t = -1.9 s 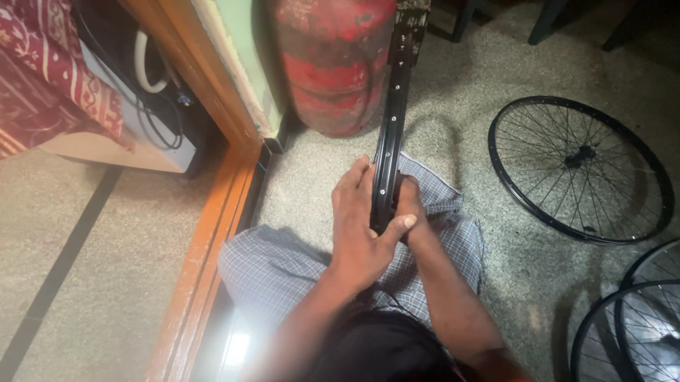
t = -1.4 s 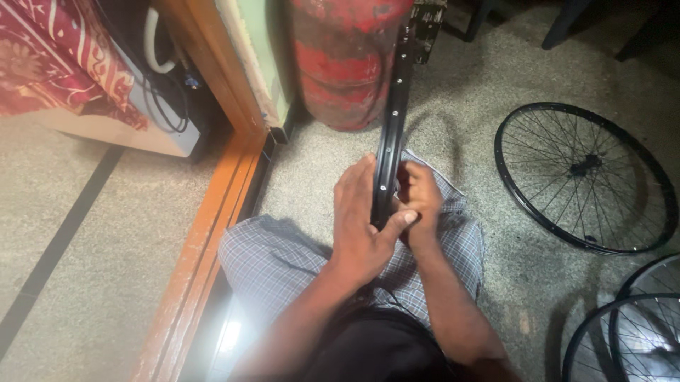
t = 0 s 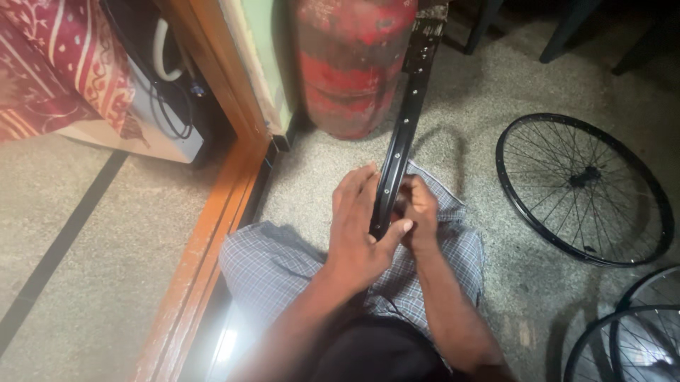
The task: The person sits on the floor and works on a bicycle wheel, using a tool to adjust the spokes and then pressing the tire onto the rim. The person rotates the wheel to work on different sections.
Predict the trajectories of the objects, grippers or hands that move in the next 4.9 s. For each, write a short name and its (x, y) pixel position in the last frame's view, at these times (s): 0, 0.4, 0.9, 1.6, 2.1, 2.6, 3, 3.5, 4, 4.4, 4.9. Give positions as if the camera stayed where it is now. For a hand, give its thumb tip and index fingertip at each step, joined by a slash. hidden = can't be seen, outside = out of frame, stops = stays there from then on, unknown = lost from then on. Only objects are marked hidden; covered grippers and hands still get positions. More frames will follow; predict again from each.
black spoked bicycle wheel: (394, 170) (391, 171) (391, 169) (392, 175) (381, 177) (384, 176) (388, 177) (390, 171) stops
left hand: (408, 223)/(378, 173) (408, 223)/(373, 168) (409, 222)/(373, 170) (410, 245)/(371, 185) (401, 219)/(376, 172) (403, 221)/(371, 166) (411, 222)/(371, 168) (411, 226)/(371, 171) (402, 243)/(372, 192) (403, 230)/(373, 180) (404, 226)/(373, 173)
right hand: (394, 189)/(392, 180) (395, 198)/(391, 194) (384, 206)/(380, 178) (394, 193)/(393, 180) (387, 193)/(386, 178) (391, 204)/(390, 199) (383, 181)/(375, 183) (390, 198)/(392, 190) (394, 190)/(403, 189) (391, 199)/(388, 186) (395, 208)/(395, 204)

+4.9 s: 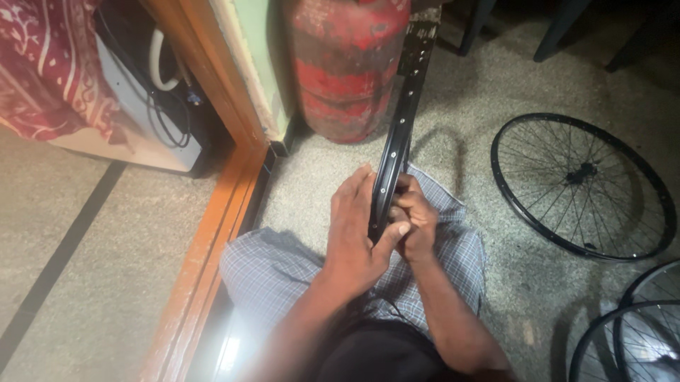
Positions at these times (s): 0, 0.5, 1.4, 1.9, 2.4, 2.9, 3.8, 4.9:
black spoked bicycle wheel: (390, 175) (389, 178) (395, 180) (404, 179) (385, 172) (380, 170) (401, 177) (393, 176)
left hand: (401, 226)/(370, 174) (409, 228)/(370, 175) (412, 211)/(388, 160) (415, 209)/(389, 162) (388, 207)/(360, 158) (392, 213)/(378, 176) (413, 211)/(383, 164) (404, 227)/(379, 168)
right hand: (393, 209)/(393, 204) (400, 209)/(373, 182) (397, 208)/(395, 199) (391, 206)/(389, 196) (381, 204)/(384, 193) (379, 209)/(385, 195) (391, 200)/(395, 192) (394, 207)/(393, 191)

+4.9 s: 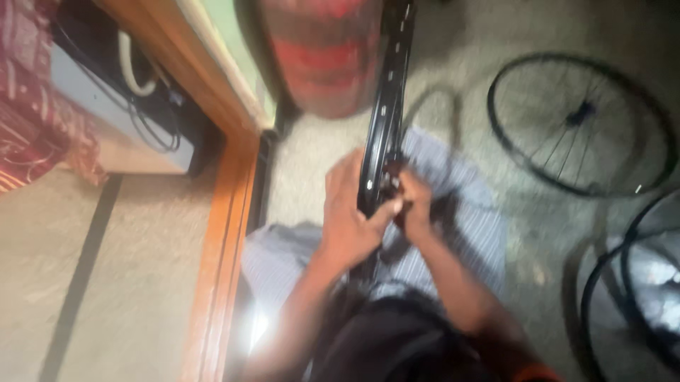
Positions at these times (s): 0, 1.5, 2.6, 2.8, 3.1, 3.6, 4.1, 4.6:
black spoked bicycle wheel: (380, 154) (380, 155) (367, 160) (365, 157) (361, 156) (365, 156) (363, 154) (372, 155)
left hand: (397, 206)/(363, 149) (404, 200)/(364, 149) (386, 211)/(345, 160) (387, 205)/(341, 158) (385, 202)/(336, 155) (387, 204)/(343, 157) (384, 203)/(341, 155) (389, 206)/(353, 158)
right hand: (387, 184)/(383, 168) (394, 194)/(375, 175) (371, 186)/(369, 175) (371, 181)/(365, 170) (372, 182)/(365, 167) (355, 171)/(362, 159) (384, 177)/(377, 174) (362, 172)/(366, 167)

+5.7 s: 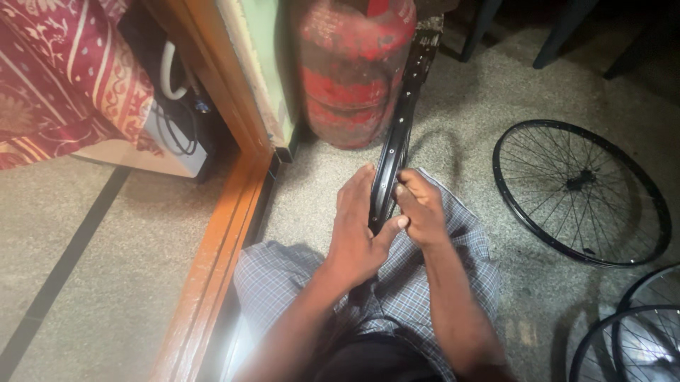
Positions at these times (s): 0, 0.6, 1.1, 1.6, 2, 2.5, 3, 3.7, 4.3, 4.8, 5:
small metal spoke wrench: hidden hidden hidden (410, 182) hidden hidden hidden hidden (395, 192) (394, 189) hidden
left hand: (402, 221)/(369, 171) (407, 225)/(376, 171) (409, 229)/(372, 172) (399, 245)/(366, 189) (399, 222)/(368, 170) (409, 224)/(384, 171) (409, 225)/(376, 168) (413, 244)/(377, 184) (401, 224)/(378, 174) stops
right hand: (398, 188)/(390, 180) (390, 176)/(386, 166) (393, 197)/(392, 183) (408, 190)/(416, 185) (396, 190)/(392, 178) (393, 193)/(398, 178) (395, 181)/(398, 172) (403, 213)/(381, 184) (399, 198)/(397, 182) (397, 192)/(391, 179) (398, 187)/(388, 178)

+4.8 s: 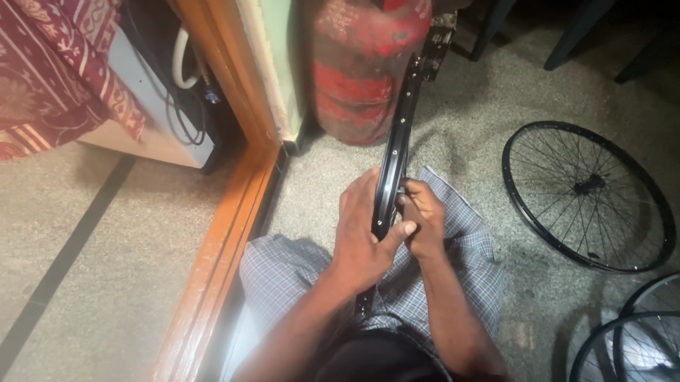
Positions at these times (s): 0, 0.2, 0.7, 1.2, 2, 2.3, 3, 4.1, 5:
left hand: (412, 226)/(379, 171) (414, 229)/(383, 175) (415, 234)/(382, 178) (418, 237)/(378, 183) (419, 252)/(378, 193) (406, 252)/(383, 201) (408, 232)/(377, 176) (416, 237)/(384, 181) (412, 232)/(380, 179)
right hand: (404, 195)/(398, 181) (405, 189)/(396, 180) (387, 214)/(380, 198) (382, 204)/(386, 199) (396, 206)/(395, 191) (409, 191)/(404, 181) (395, 210)/(391, 195) (385, 205)/(388, 186) (391, 212)/(389, 190)

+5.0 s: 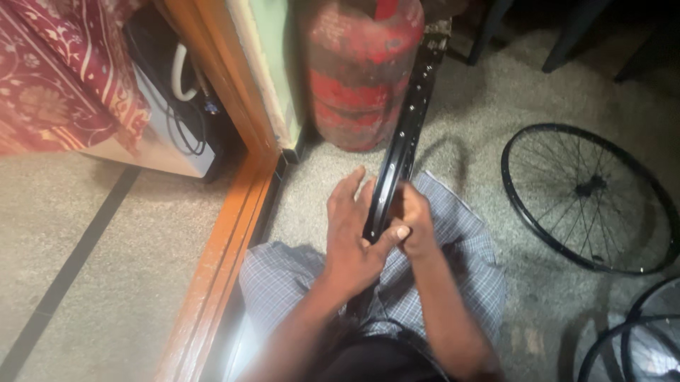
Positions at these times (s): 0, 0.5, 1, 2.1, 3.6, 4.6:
left hand: (404, 229)/(371, 178) (404, 228)/(369, 180) (406, 227)/(370, 175) (410, 234)/(383, 177) (400, 225)/(371, 177) (415, 226)/(384, 171)
right hand: (384, 210)/(382, 189) (370, 201)/(371, 194) (391, 197)/(394, 185) (403, 204)/(401, 190) (400, 204)/(402, 198) (393, 184)/(385, 182)

